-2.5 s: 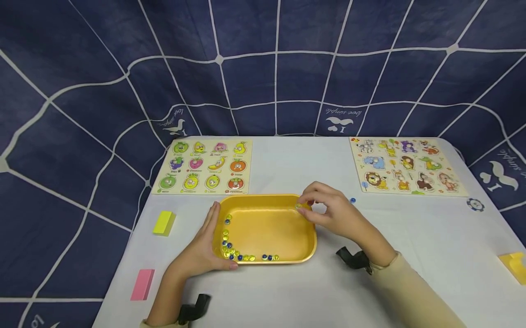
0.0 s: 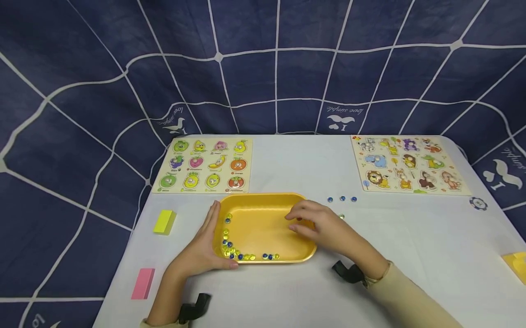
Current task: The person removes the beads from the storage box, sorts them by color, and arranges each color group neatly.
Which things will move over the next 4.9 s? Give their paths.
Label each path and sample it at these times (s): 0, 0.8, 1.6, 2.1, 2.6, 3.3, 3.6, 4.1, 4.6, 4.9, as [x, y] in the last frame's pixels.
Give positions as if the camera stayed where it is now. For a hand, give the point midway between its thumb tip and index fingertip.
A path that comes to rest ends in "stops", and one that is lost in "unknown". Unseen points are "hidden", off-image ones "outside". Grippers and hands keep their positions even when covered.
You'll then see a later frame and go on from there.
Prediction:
blue glass bead: [265, 256] hidden [262, 253] [277, 225] [333, 199] [369, 194] [367, 197] stops
right hand: [285, 228] [259, 259] [260, 259] [274, 232] [333, 205] [369, 198] [367, 201] [366, 203] [365, 201] [356, 198]

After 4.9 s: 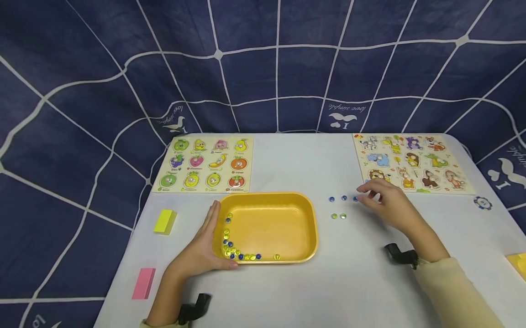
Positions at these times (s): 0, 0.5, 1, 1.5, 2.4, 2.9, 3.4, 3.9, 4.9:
yellow glass bead: [277, 257] [277, 257] [277, 257] [277, 257] [260, 257] [263, 255] [266, 252] [285, 220] [353, 213]
right hand: [358, 197] [318, 213] [278, 232] [258, 251] [259, 258] [262, 263] [263, 258] [283, 225] [352, 218]

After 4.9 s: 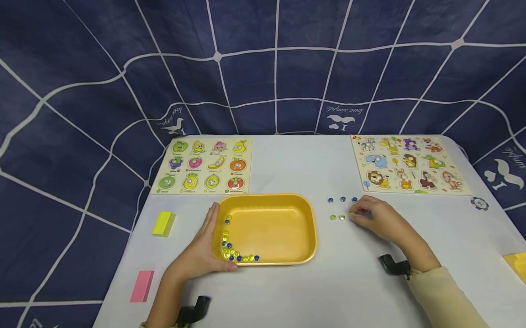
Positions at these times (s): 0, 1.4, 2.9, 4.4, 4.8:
blue glass bead: [256, 258] [256, 258] [255, 258] [346, 199] [376, 197]
right hand: [350, 219] [295, 226] [253, 265] [346, 206] [377, 203]

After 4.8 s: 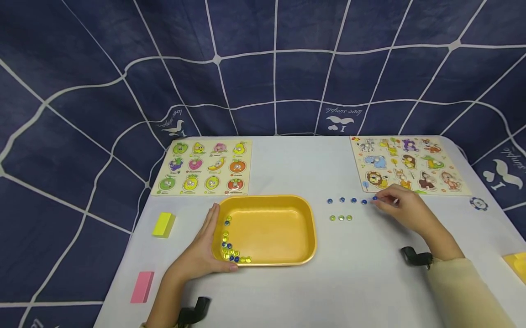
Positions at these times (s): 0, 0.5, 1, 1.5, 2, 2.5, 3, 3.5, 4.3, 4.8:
right hand: [375, 203] [381, 203] [377, 207] [369, 197] [303, 216] [257, 253] [253, 265] [250, 266] [244, 267] [248, 258]

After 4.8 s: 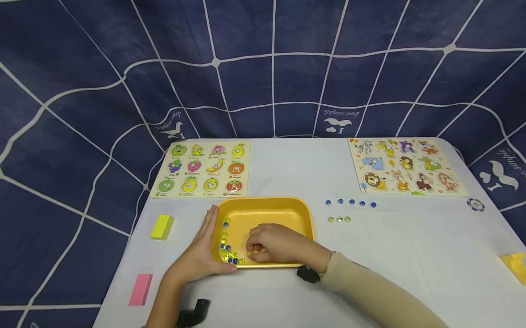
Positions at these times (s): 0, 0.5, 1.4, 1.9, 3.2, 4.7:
yellow glass bead: [250, 253] [272, 226] [351, 207] [358, 218] stops
right hand: [247, 259] [271, 234] [350, 214] [359, 224] [288, 226] [237, 267]

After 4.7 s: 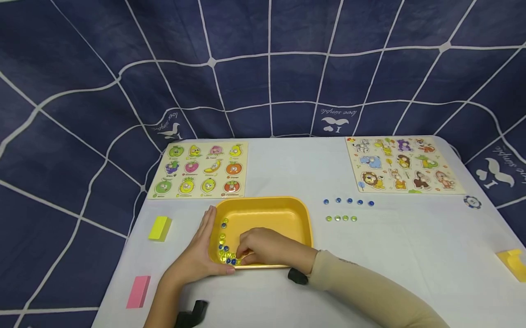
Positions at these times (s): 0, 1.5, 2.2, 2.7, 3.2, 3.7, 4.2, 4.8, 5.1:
yellow glass bead: [238, 261] [296, 216] [351, 210] [366, 216] stops
right hand: [235, 267] [292, 223] [351, 215] [367, 220] [365, 221] [341, 211] [272, 228] [230, 246] [228, 250]

